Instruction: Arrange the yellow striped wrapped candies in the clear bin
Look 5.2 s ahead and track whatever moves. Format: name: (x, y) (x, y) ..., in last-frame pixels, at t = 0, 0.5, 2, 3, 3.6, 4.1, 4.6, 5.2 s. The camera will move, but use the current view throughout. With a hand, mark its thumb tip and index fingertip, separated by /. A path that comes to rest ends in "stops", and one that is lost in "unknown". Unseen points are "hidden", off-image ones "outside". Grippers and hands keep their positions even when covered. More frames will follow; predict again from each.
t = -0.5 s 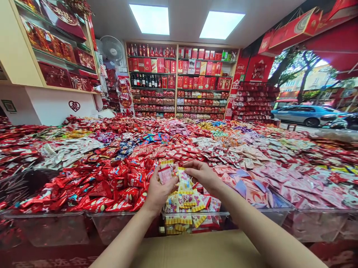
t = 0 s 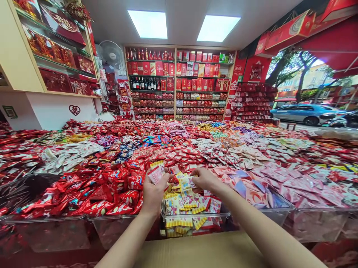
pink and white candy packet: (157, 175) (184, 198) (178, 188) (189, 205) (187, 201) (176, 187) (175, 193) (165, 177)
yellow striped wrapped candy: (157, 165) (186, 185) (182, 180) (174, 185) hidden hidden hidden hidden
yellow striped wrapped candy: hidden hidden hidden hidden hidden (189, 184) (188, 193) (184, 173)
left hand: (170, 174)/(163, 169) (192, 205)/(196, 198) (186, 197)/(182, 180) (192, 215)/(195, 209) (191, 212)/(194, 201) (187, 192)/(180, 178) (188, 201)/(183, 186) (178, 180)/(174, 177)
right hand: (193, 184)/(191, 180) (194, 191)/(193, 193) (179, 171)/(180, 174) (168, 176)/(168, 177) (210, 179)/(213, 181) unknown

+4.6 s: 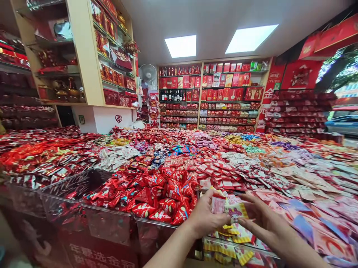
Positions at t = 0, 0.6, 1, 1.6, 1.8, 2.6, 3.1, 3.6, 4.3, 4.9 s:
pink and white candy packet: (219, 205) (206, 186) (207, 189) (200, 184) (200, 187) (232, 187) (224, 195) (247, 203) hidden hidden
yellow striped wrapped candy: (235, 210) (227, 186) (230, 193) (224, 195) (221, 199) hidden hidden hidden hidden hidden
left hand: (236, 219)/(227, 200) (222, 192)/(214, 187) (223, 191)/(215, 185) (217, 186)/(211, 183) (215, 186)/(211, 184) (217, 182)/(220, 182) (231, 196)/(222, 185) (241, 209)/(242, 214) (245, 233)/(249, 241) (234, 180)/(232, 170)

